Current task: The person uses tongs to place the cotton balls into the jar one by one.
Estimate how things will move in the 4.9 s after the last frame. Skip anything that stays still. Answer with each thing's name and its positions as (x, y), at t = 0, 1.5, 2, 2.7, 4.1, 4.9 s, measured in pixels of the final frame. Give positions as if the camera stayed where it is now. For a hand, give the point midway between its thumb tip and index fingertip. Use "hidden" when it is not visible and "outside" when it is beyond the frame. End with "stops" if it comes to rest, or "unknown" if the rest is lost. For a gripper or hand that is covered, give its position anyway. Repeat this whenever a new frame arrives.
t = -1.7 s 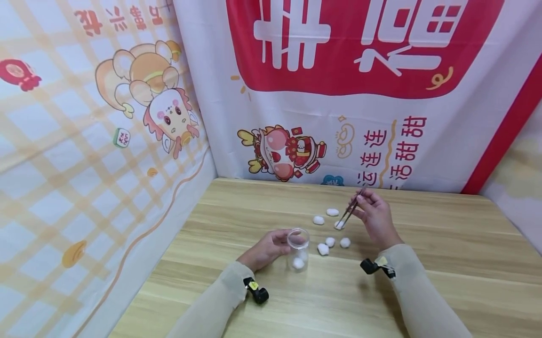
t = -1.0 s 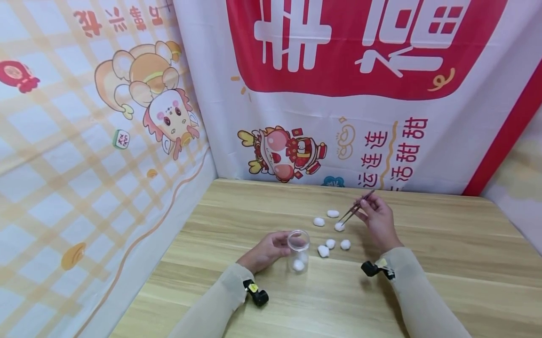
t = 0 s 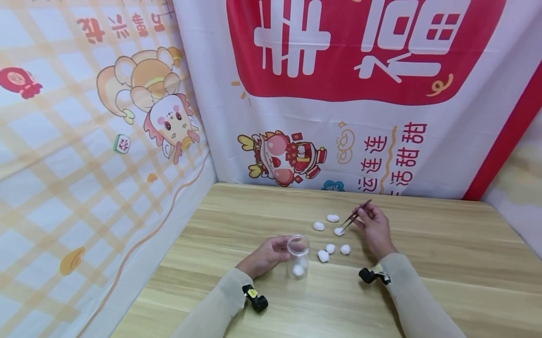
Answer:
metal tweezers: (356, 215) (362, 215) (363, 209) (364, 202) (357, 200) (346, 203)
white cotton ball: (340, 232) (344, 229) (346, 221) (346, 216) (338, 214) (328, 219)
right hand: (355, 206) (363, 208) (367, 200) (368, 195) (361, 190) (349, 193)

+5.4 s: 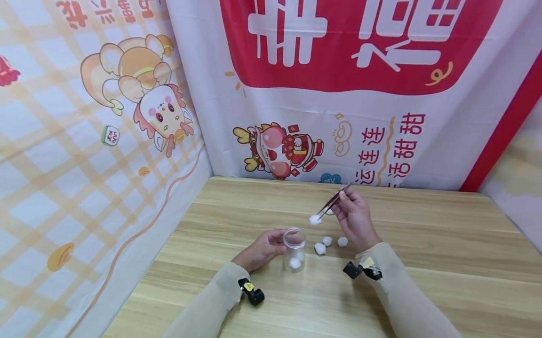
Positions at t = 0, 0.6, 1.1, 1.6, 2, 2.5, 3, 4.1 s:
metal tweezers: (333, 201) (327, 204) (320, 208) (313, 213) (313, 213) (316, 212) (318, 211) (330, 210)
white cotton ball: (315, 219) (309, 225) (303, 230) (295, 235) (294, 237) (298, 235) (299, 257) (299, 257)
right hand: (335, 191) (327, 195) (321, 198) (315, 202) (314, 203) (317, 199) (320, 197) (331, 196)

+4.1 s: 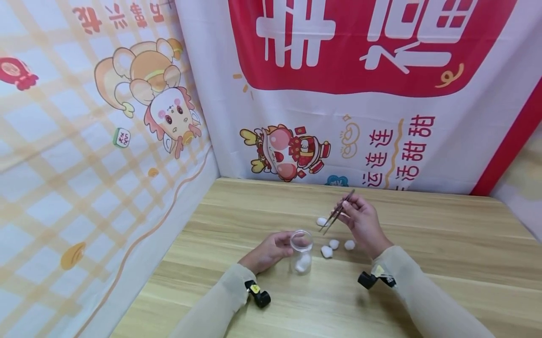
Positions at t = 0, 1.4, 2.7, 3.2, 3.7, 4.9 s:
metal tweezers: (337, 212) (338, 226) (333, 228) (332, 226) (332, 223) (330, 217)
white cotton ball: (327, 252) (327, 252) (327, 254) (325, 253) (325, 252) (321, 241)
right hand: (338, 199) (335, 214) (329, 217) (328, 215) (328, 212) (326, 208)

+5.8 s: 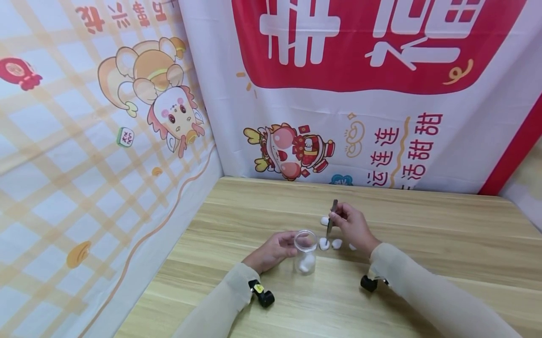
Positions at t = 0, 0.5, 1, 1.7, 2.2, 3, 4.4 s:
metal tweezers: (331, 221) (332, 218) (338, 206) (345, 197) (346, 194) (325, 202) (319, 216)
white cotton ball: (324, 243) (324, 241) (327, 228) (328, 216) (327, 211) (304, 222) (302, 258)
right hand: (326, 213) (327, 207) (334, 197) (346, 186) (350, 182) (325, 191) (319, 205)

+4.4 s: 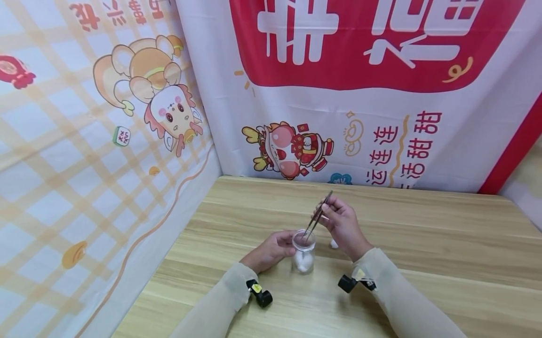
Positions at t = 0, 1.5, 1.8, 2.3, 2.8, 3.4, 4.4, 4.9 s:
metal tweezers: (318, 215) (344, 200) (352, 196) stops
right hand: (318, 204) (349, 184) (355, 184) (360, 186) (361, 184) (358, 182) (353, 188) (354, 184)

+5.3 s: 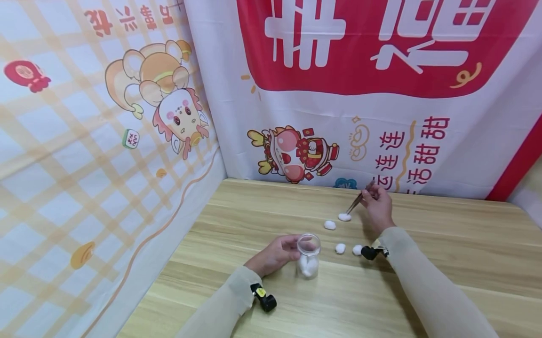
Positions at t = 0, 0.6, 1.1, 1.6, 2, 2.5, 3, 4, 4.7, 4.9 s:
oblong white cotton ball: (345, 217) (344, 218) (343, 219) (343, 217) (343, 215) (346, 212) (348, 210) (345, 205) (336, 209) (332, 213)
right hand: (360, 188) (363, 193) (364, 194) (365, 194) (365, 194) (370, 192) (372, 193) (371, 187) (361, 185) (357, 188)

